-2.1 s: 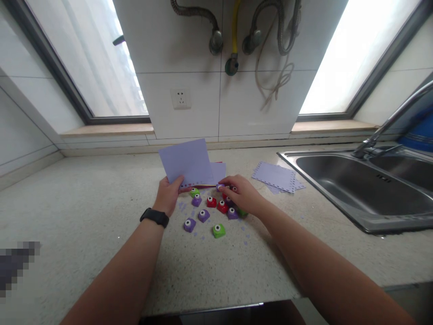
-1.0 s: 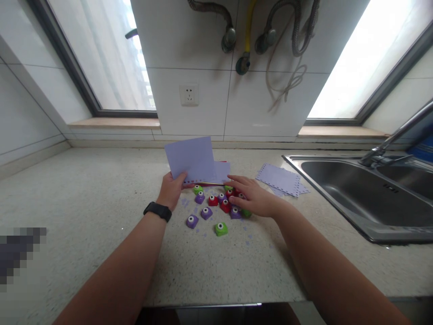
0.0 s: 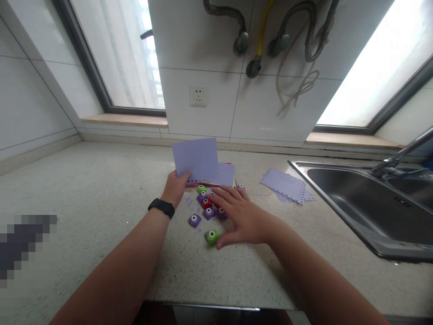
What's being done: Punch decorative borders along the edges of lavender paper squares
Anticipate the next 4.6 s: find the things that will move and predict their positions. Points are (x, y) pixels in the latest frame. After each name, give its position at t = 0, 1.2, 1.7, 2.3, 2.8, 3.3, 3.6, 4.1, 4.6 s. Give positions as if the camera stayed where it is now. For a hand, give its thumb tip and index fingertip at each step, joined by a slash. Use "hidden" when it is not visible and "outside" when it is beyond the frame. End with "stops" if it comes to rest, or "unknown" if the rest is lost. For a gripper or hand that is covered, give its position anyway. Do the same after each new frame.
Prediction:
lavender paper sheet: (197, 161) (196, 160) (197, 161) (200, 163) (205, 167) (207, 169) (206, 169) stops
green craft punch: (233, 190) (233, 190) (232, 193) (227, 204) (241, 177) (240, 179) (239, 182) (240, 183) (241, 186)
green craft punch: (212, 237) (205, 219) stops
red craft punch: hidden (234, 196) (231, 202) (227, 217) stops
purple craft punch: hidden (236, 203) (236, 209) (237, 222) stops
left hand: (193, 172)/(193, 168) (194, 172)/(193, 168) (194, 173)/(193, 169) (197, 174)/(196, 170) (202, 178)/(201, 175) (202, 180)/(202, 177) (202, 179)/(202, 176) (202, 178)/(200, 172) (201, 178)/(199, 173)
right hand: (214, 245)/(206, 196) (242, 187)/(237, 185) (235, 196)/(231, 192) (231, 208)/(225, 203) (240, 182)/(241, 175) (242, 180)/(244, 177) (237, 188)/(241, 179) (234, 192)/(241, 180) (234, 196)/(241, 183)

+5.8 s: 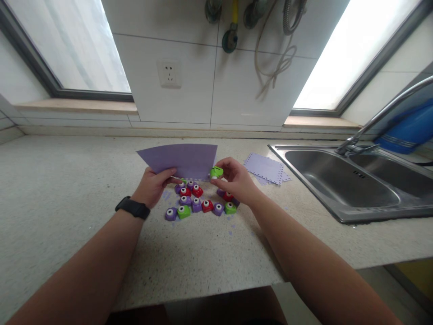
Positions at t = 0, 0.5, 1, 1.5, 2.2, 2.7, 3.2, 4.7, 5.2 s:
right hand: (210, 183)/(217, 169) (213, 170)/(213, 172) (212, 172)/(212, 174) stops

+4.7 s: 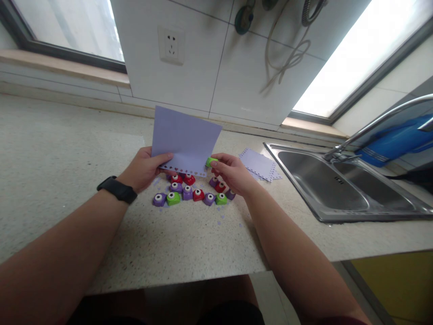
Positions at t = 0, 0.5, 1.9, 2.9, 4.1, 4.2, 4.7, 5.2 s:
lavender paper sheet: (184, 141) (184, 141) (188, 142) (185, 145) (169, 164) (167, 166) (162, 176) (174, 154)
green craft punch: (211, 162) (211, 162) (209, 164) (219, 164) (224, 178) (224, 177) (225, 179) (225, 167)
right hand: (210, 163)/(209, 161) (210, 163)/(209, 161) (208, 165)/(209, 164) (209, 167)/(216, 164) (208, 186)/(217, 180) (209, 186)/(217, 179) (211, 186)/(217, 179) (214, 177)/(218, 166)

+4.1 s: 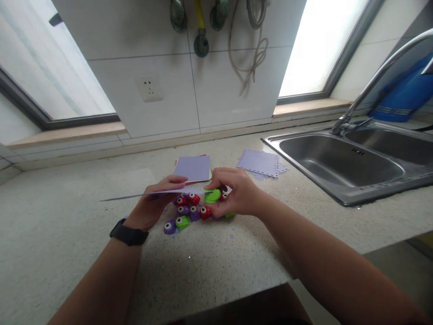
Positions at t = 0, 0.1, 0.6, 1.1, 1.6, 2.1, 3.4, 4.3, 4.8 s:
lavender paper sheet: (167, 193) (166, 195) (162, 207) (171, 182) (177, 164) (186, 167) (194, 161) (191, 163) (189, 165)
green craft punch: (212, 196) (213, 196) (213, 197) (214, 183) (218, 172) (214, 183) (209, 193) stops
right hand: (206, 205)/(212, 197) (207, 205)/(212, 196) (208, 205)/(212, 196) (212, 193)/(212, 182) (213, 173)/(214, 176) (207, 187)/(209, 190) (214, 164)/(218, 171) (213, 166)/(216, 173) (212, 166)/(212, 169)

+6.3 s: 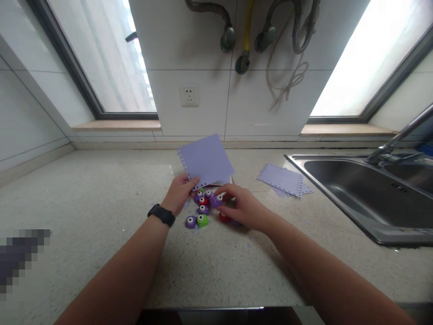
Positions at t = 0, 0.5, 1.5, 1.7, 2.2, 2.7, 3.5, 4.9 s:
lavender paper sheet: (206, 162) (202, 160) (212, 163) (208, 171) (210, 187) (202, 178) (204, 178) (206, 179)
purple craft punch: (216, 200) (229, 181) (246, 181) (245, 183) (241, 183) (240, 180) stops
left hand: (202, 178)/(201, 179) (201, 177)/(200, 177) (209, 185)/(208, 184) (193, 175)/(193, 170) (201, 186)/(202, 180) (198, 178)/(196, 173) (193, 177)/(193, 173) (197, 182)/(198, 176)
right hand: (219, 208)/(215, 198) (230, 181)/(234, 178) (234, 179)/(232, 178) (233, 183)/(230, 181) (239, 186)/(235, 174) (236, 181)/(241, 169) (234, 184)/(242, 171) (236, 183)/(236, 171)

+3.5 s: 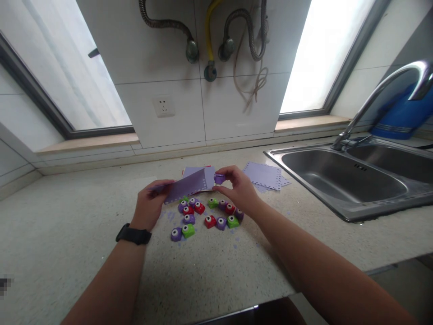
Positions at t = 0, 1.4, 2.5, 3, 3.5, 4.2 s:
purple craft punch: (219, 179) (215, 182) (214, 183) (215, 183) (213, 186) (213, 182)
left hand: (173, 187)/(173, 183) (178, 191)/(178, 186) (180, 191)/(177, 186) (176, 190)/(175, 187) (177, 191)/(175, 185) (187, 198)/(184, 188)
right hand: (213, 188)/(219, 174) (214, 187)/(211, 176) (210, 194)/(215, 176) (211, 194)/(214, 177) (208, 197)/(212, 181) (213, 179)/(215, 182)

